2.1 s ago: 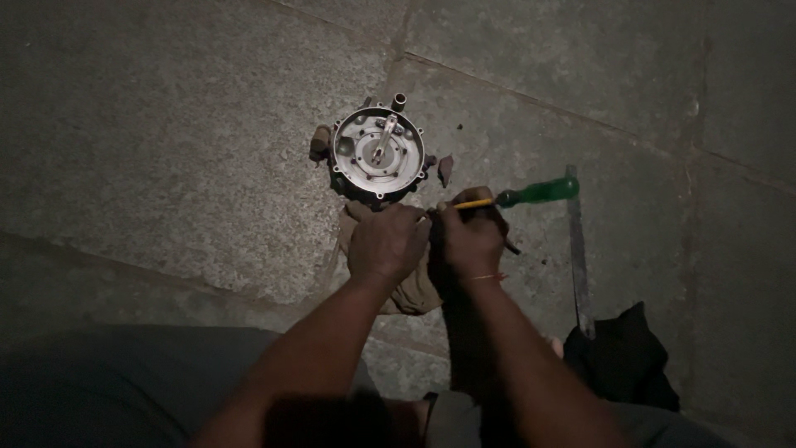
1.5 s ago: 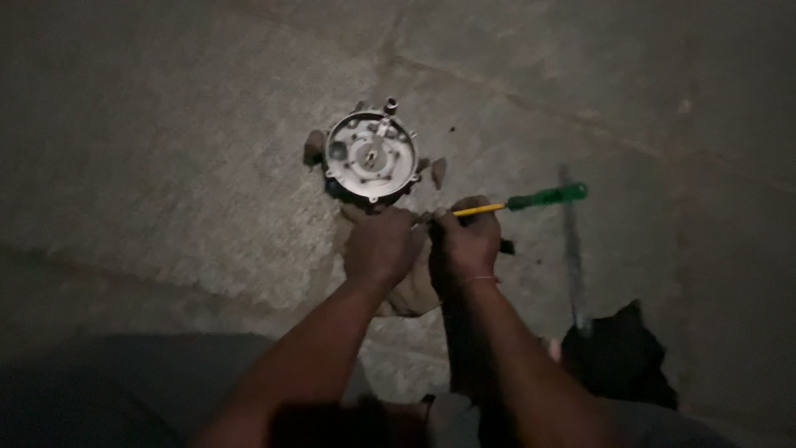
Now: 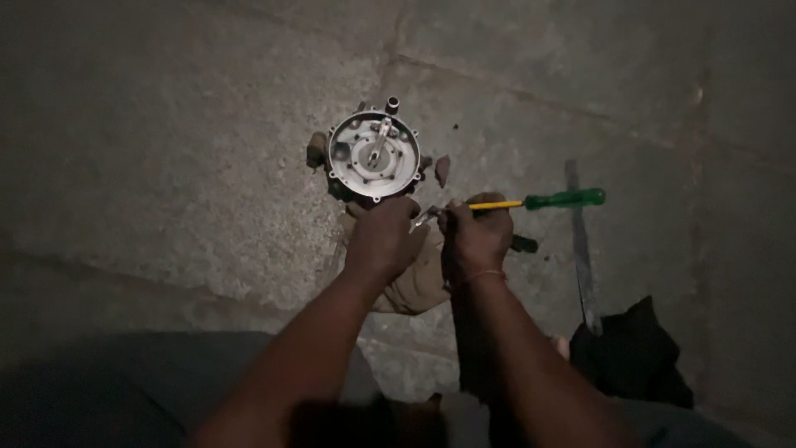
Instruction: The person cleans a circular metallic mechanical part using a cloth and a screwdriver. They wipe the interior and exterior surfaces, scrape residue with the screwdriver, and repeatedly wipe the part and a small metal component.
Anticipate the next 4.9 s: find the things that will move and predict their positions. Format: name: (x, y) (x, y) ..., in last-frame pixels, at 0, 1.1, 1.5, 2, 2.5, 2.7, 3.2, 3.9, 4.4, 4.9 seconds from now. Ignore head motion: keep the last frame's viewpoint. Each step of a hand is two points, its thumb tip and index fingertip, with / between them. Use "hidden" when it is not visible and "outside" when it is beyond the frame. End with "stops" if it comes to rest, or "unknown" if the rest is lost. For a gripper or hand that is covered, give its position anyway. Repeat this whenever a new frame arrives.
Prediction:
green-handled screwdriver with yellow shaft: (520, 203) (506, 187) (508, 179) (518, 183) (512, 180) (510, 172) (519, 182) (509, 191) (505, 185) (513, 192)

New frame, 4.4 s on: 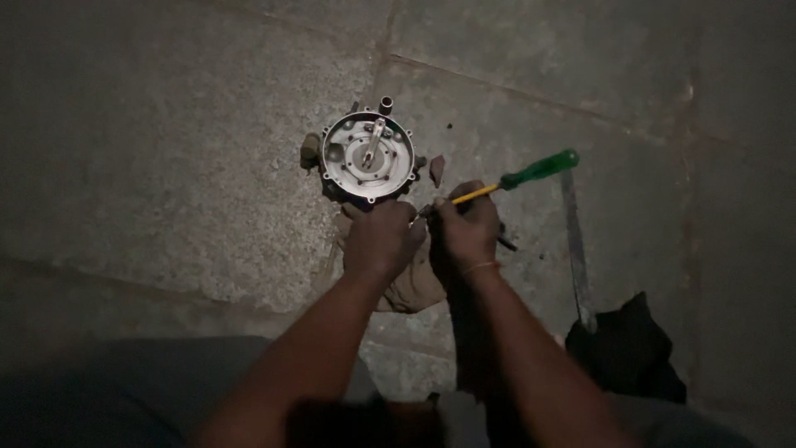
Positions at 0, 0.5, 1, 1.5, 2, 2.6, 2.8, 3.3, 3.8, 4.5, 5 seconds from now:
green-handled screwdriver with yellow shaft: (500, 184) (508, 192) (526, 203) (519, 196) (536, 165) (625, 209) (616, 207) stops
flat hacksaw blade: (576, 248) (576, 248) (576, 248) (576, 248) (576, 248) (576, 248) (575, 200) (561, 182) (440, 225) (438, 218) (433, 226)
right hand: (438, 199)/(449, 198) (447, 196)/(458, 196) (465, 197)/(477, 197) (457, 190)/(469, 189) (523, 169)/(532, 167) (617, 218)/(632, 206) (578, 218)/(601, 217) (556, 201)/(571, 183) (458, 248)/(455, 220) (448, 238)/(444, 216) (442, 238)/(436, 217)

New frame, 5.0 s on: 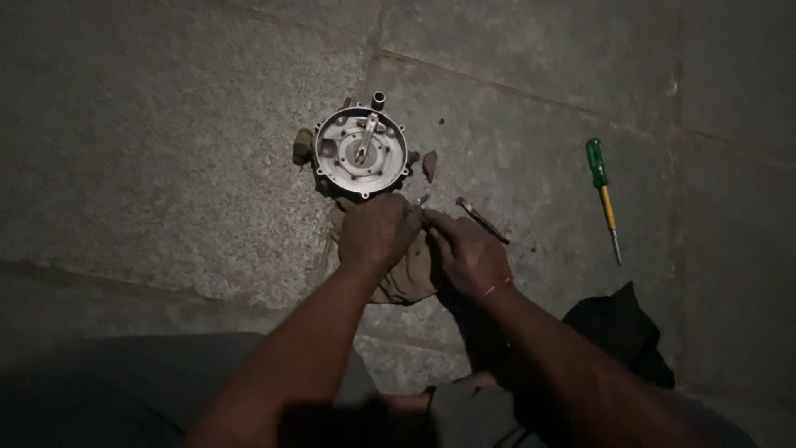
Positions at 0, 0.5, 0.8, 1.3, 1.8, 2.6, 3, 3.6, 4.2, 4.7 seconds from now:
small metal lever: (419, 203) (417, 205) (416, 206) (413, 208) (416, 205) (413, 203) (410, 204) (410, 201) (409, 202) (404, 197)
flat hacksaw blade: (427, 217) (427, 205) (431, 205) (423, 206) (429, 203) (425, 202) (423, 214) (419, 211) (419, 207) (432, 179)
left hand: (418, 216)/(402, 219) (416, 216)/(403, 219) (416, 215)/(403, 220) (414, 211)/(402, 217) (411, 211)/(405, 215) (413, 207)/(402, 212) (403, 207)/(396, 218) (404, 216)/(398, 224) (408, 201)/(399, 222) (404, 200)/(402, 211)
right hand: (435, 231)/(429, 210) (439, 233)/(428, 213) (446, 222)/(438, 200) (433, 220)/(423, 200) (436, 219)/(430, 199) (440, 215)/(435, 197) (439, 229)/(433, 207) (428, 220)/(423, 202) (424, 219)/(420, 201) (436, 191)/(434, 176)

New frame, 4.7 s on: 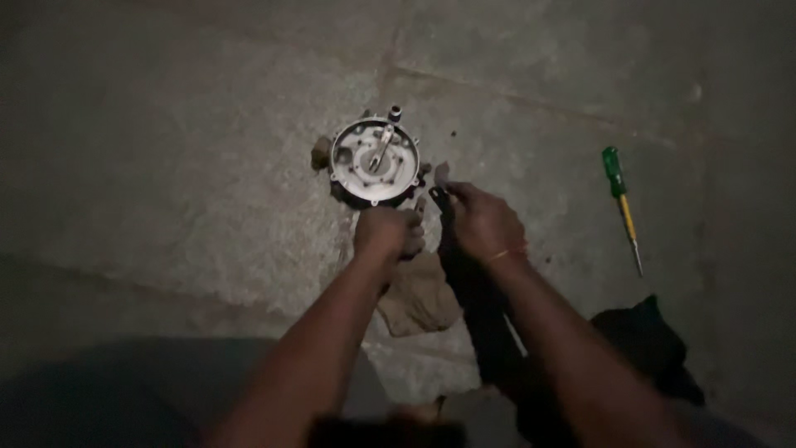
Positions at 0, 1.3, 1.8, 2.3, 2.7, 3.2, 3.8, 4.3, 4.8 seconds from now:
small metal lever: (419, 207) (430, 225) (427, 213) (428, 215) (431, 219) (431, 213) (423, 218) (427, 228) (427, 223)
flat hacksaw blade: (444, 188) (437, 215) (435, 221) (438, 210) (439, 213) (444, 206) (432, 211) (439, 196) (443, 191)
left hand: (419, 210)/(417, 221) (427, 217)/(426, 234) (425, 222)/(429, 241) (430, 227)/(424, 232) (429, 227)/(423, 230) (430, 231)/(423, 231) (415, 221)/(421, 228) (419, 224)/(423, 233) (424, 231)/(423, 218)
right hand: (451, 200)/(449, 186) (431, 230)/(431, 211) (439, 233)/(432, 220) (444, 226)/(438, 211) (450, 225)/(442, 210) (454, 220)/(452, 205) (442, 219)/(439, 205) (436, 209)/(436, 213) (435, 207)/(439, 203)

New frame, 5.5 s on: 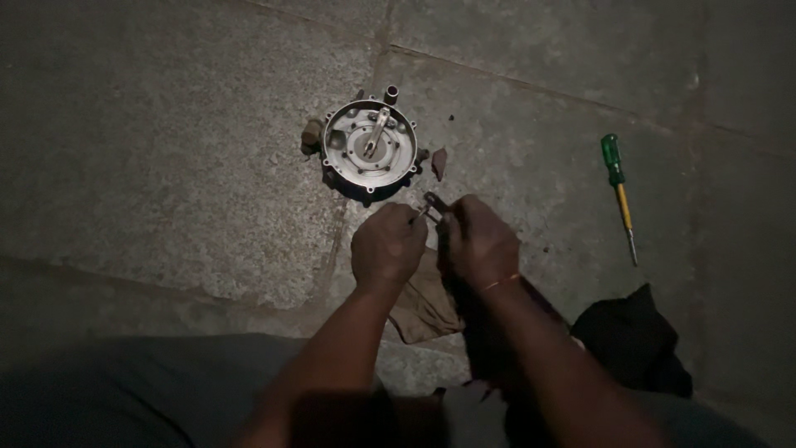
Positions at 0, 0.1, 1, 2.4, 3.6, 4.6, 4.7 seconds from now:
flat hacksaw blade: (445, 212) (495, 266) (450, 204) (500, 255) (453, 203) (480, 319) (480, 319)
brown cloth rag: (424, 302) (424, 302) (424, 302) (424, 302) (424, 302) (412, 286) (411, 266)
left hand: (422, 217)/(414, 219) (423, 218)/(413, 222) (419, 218)/(413, 226) (420, 217)/(410, 222) (415, 219)/(414, 218) (408, 190)/(409, 205) (393, 178)/(394, 188)
right hand: (448, 218)/(457, 216) (439, 223)/(449, 222) (446, 209)/(457, 208) (436, 206)/(450, 206) (448, 204)/(461, 206) (433, 224)/(442, 217) (446, 208)/(456, 208)

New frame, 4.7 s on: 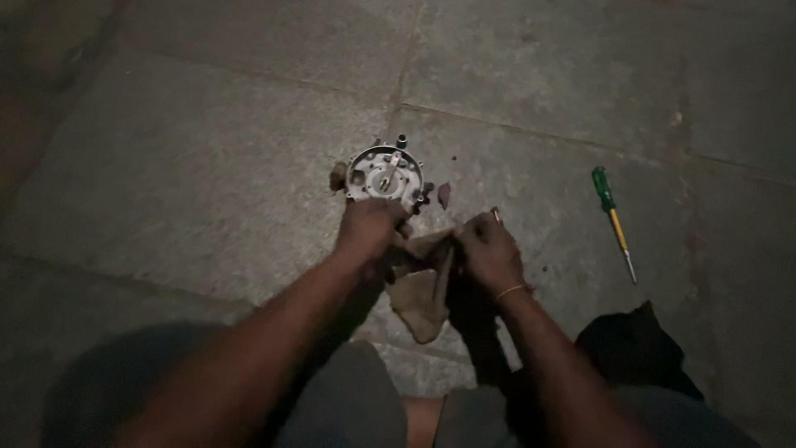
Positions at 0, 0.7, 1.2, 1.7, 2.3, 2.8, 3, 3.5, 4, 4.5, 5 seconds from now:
small metal lever: hidden (422, 215) hidden hidden hidden (433, 195) (426, 201) (410, 202) stops
brown cloth rag: (422, 281) (420, 224) (440, 229) (421, 193) (444, 212) (431, 214) (424, 214) (422, 215) (411, 235) (425, 224) (403, 259)
left hand: (406, 209)/(408, 218) (421, 218)/(420, 232) (436, 226)/(432, 235) (425, 210)/(421, 213) (435, 214)/(433, 211) (418, 196)/(422, 195) (414, 195)/(415, 201) (402, 190)/(404, 204) (406, 188)/(411, 203) (397, 191)/(407, 195) (402, 195)/(413, 197)
right hand: (455, 235)/(464, 236) (434, 204)/(437, 202) (473, 199)/(465, 203) (432, 203)/(437, 194) (484, 198)/(459, 186) (451, 190)/(449, 187) (444, 198)/(443, 194) (471, 189)/(443, 181) (426, 210)/(421, 207) (454, 204)/(439, 196) (417, 235)/(411, 236)

